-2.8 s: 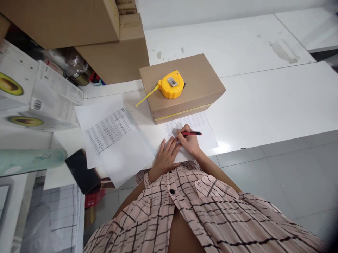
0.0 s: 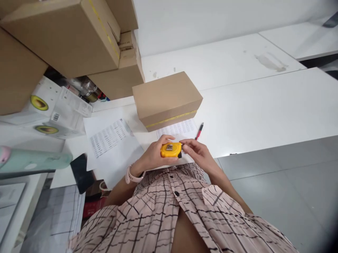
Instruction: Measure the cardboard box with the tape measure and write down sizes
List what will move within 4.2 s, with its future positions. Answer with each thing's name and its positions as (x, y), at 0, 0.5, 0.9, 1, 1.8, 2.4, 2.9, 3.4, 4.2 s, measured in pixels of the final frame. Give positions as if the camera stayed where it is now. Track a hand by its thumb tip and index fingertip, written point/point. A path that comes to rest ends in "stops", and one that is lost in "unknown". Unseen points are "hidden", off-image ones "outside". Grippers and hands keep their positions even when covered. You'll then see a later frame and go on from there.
yellow tape measure: (171, 150) (116, 109) (127, 103) (127, 104) (174, 156) (189, 135) (143, 136) (129, 113) (180, 151)
left hand: (178, 159)/(175, 140) (113, 105)/(111, 98) (124, 98)/(124, 94) (123, 95)/(126, 95) (176, 164)/(179, 143) (192, 130)/(190, 129) (151, 141)/(140, 127) (129, 112)/(126, 103) (187, 158)/(183, 143)
right hand: (183, 147)/(179, 144) (196, 73)/(198, 76) (186, 83)/(187, 85) (187, 84)/(188, 85) (178, 70)/(179, 74) (163, 74)/(170, 80) (211, 54)/(198, 70) (193, 69)/(194, 74) (182, 68)/(169, 66)

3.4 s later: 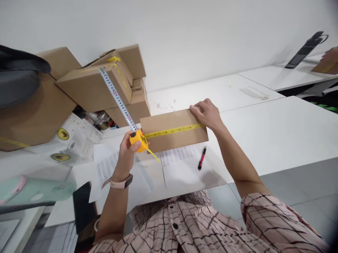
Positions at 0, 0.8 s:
yellow tape measure: (139, 141) (188, 176)
left hand: (141, 141)/(138, 132) (195, 184)/(189, 168)
right hand: (191, 106)/(192, 108) (182, 104)/(172, 103)

